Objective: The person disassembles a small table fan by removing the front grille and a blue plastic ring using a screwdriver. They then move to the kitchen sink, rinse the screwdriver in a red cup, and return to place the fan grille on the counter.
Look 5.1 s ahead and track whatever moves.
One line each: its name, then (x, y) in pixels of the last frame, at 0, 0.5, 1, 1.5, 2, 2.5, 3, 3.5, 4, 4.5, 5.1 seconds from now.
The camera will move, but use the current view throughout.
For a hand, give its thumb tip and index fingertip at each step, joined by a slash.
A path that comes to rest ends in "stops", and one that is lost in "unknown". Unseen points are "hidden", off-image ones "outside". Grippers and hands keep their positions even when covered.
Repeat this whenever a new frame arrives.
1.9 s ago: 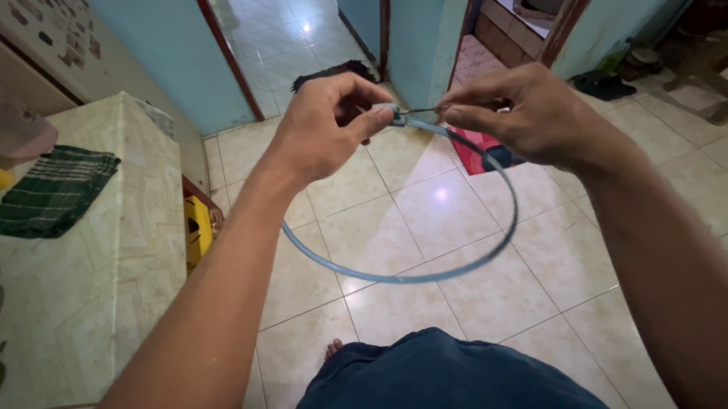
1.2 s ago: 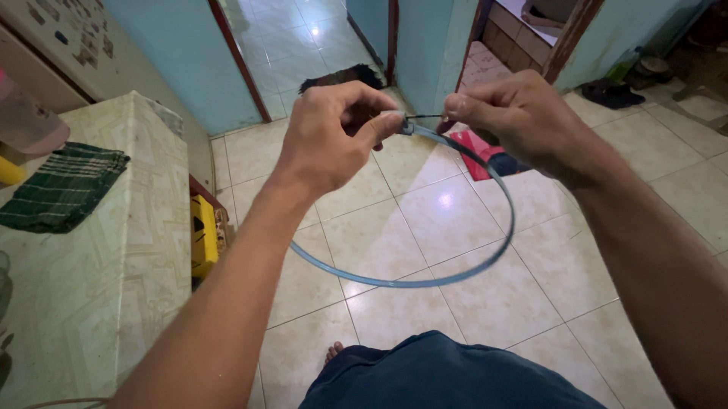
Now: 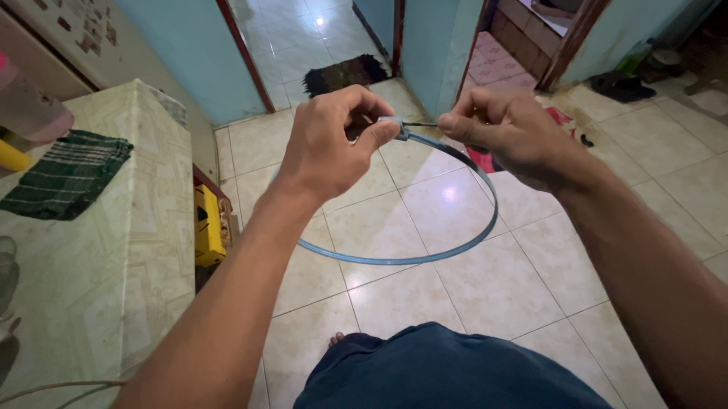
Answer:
blue plastic ring: (384, 195) (398, 202) (441, 230) (405, 259) outside outside outside outside outside outside outside
small screwdriver: (435, 124) (431, 134) (427, 68) (311, 92) (65, 380) outside outside hidden hidden hidden hidden
left hand: (396, 125)/(386, 119) (398, 143)/(387, 122) (397, 158)/(377, 134) (329, 191)/(302, 178) outside outside unknown
right hand: (442, 125)/(449, 132) (441, 135)/(443, 157) (412, 147)/(428, 120) (325, 167)/(340, 137) (185, 400)/(169, 353) outside outside unknown

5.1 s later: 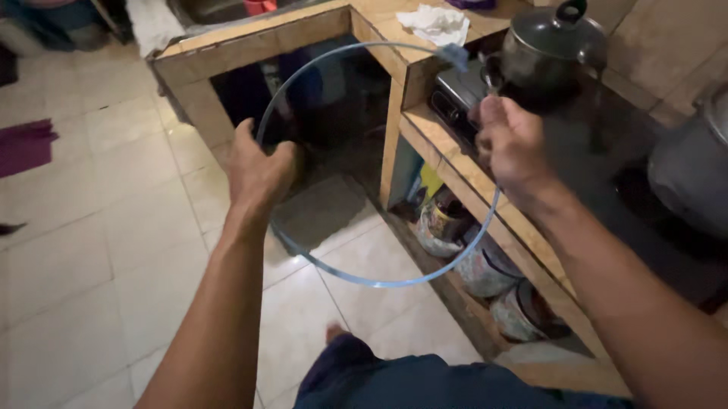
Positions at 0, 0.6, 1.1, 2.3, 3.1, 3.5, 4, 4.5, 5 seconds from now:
blue plastic ring: (381, 164) (368, 176) (418, 129) (514, 165) (519, 148) (526, 100) stops
small screwdriver: (487, 82) (498, 144) (544, 131) (591, 195) (612, 152) (533, 88) (504, 97) (473, 53) (473, 53)
left hand: (286, 145)/(250, 120) (250, 150)/(250, 134) (313, 135)/(308, 121) (437, 112)/(440, 103) (445, 91)/(436, 86) (447, 84)/(435, 76) (413, 82)/(408, 74) (357, 95)/(351, 79) (283, 75)/(277, 65)
right hand: (488, 102)/(474, 120) (497, 153)/(479, 161) (534, 148)/(530, 142) (584, 209)/(579, 216) (601, 169)/(588, 183) (519, 123)/(520, 135) (510, 123)/(511, 128) (421, 82)/(419, 75) (353, 70)/(348, 66)

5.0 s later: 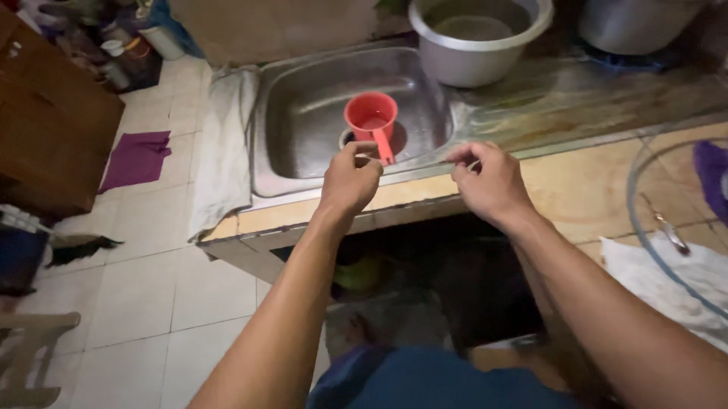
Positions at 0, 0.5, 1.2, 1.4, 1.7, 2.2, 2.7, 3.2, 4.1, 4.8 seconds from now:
left hand: (375, 164)/(370, 146) (342, 151)/(337, 135) (336, 138)/(330, 124) (341, 137)/(334, 121) (343, 140)/(336, 125) (337, 120)/(335, 107) (352, 122)/(348, 108) (350, 116)/(350, 101) (356, 112)/(365, 120) (709, 145)/outside
right hand: (459, 169)/(453, 160) (420, 150)/(417, 143) (407, 125)/(402, 133) (403, 121)/(400, 130) (413, 121)/(408, 123) (403, 133)/(399, 130) (405, 125)/(400, 123) (408, 130)/(406, 128) (427, 156)/(431, 174) outside/(714, 280)

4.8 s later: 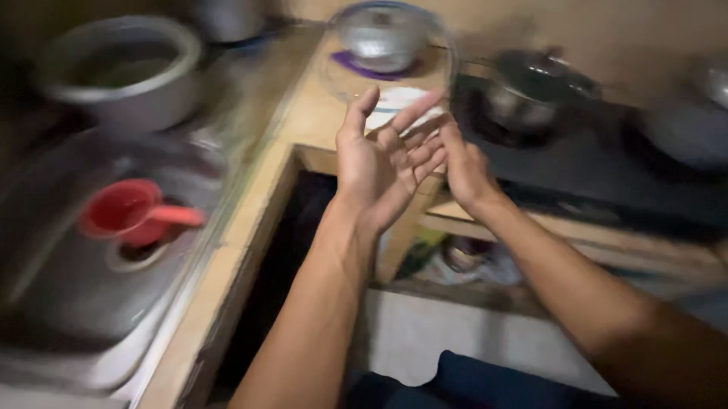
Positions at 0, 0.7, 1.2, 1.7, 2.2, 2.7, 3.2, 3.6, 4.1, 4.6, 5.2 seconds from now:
left hand: (371, 92)/(443, 99) (582, 124)/(591, 114) (646, 243)/(675, 240) outside outside outside unknown
right hand: (448, 120)/(420, 141) (603, 123)/(558, 103) (691, 282)/(674, 270) outside outside outside unknown

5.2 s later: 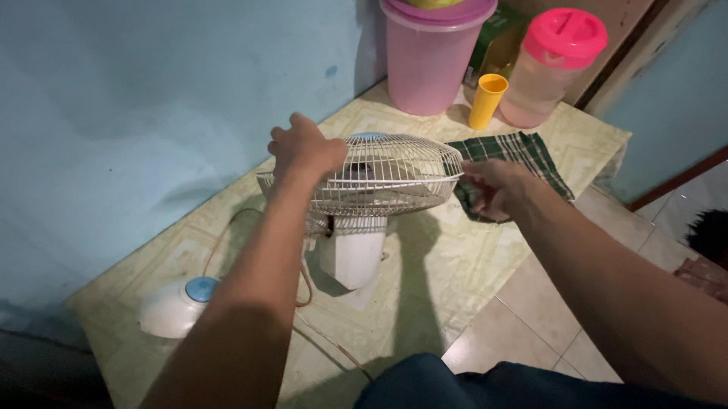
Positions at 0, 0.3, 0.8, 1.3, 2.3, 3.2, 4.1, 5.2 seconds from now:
white front fan grille with blue hub: (366, 157) (363, 154) (381, 137) (412, 97) (559, 255) outside outside hidden
left hand: (335, 150)/(296, 122) (335, 156)/(310, 132) (326, 141)/(291, 127) (299, 120)/(313, 121) (406, 295)/(411, 257) outside unknown
right hand: (466, 166)/(471, 174) (459, 156)/(458, 163) (467, 140)/(464, 137) (515, 143)/(510, 141) outside/(644, 406) outside outside unknown

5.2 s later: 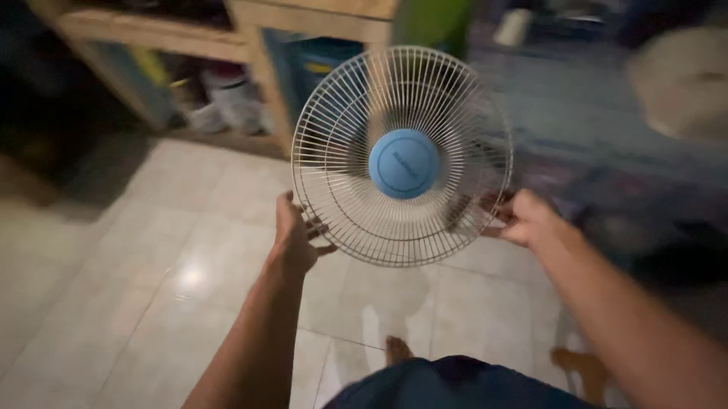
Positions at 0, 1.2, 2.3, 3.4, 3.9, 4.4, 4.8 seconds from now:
white front fan grille with blue hub: (403, 159) (118, 17) outside outside outside outside outside
left hand: (292, 193)/(314, 203) (6, 64)/(38, 87) outside outside outside outside outside
right hand: (498, 207)/(490, 192) outside/(223, 14) outside (203, 0)/(201, 6) outside/(226, 6) outside outside

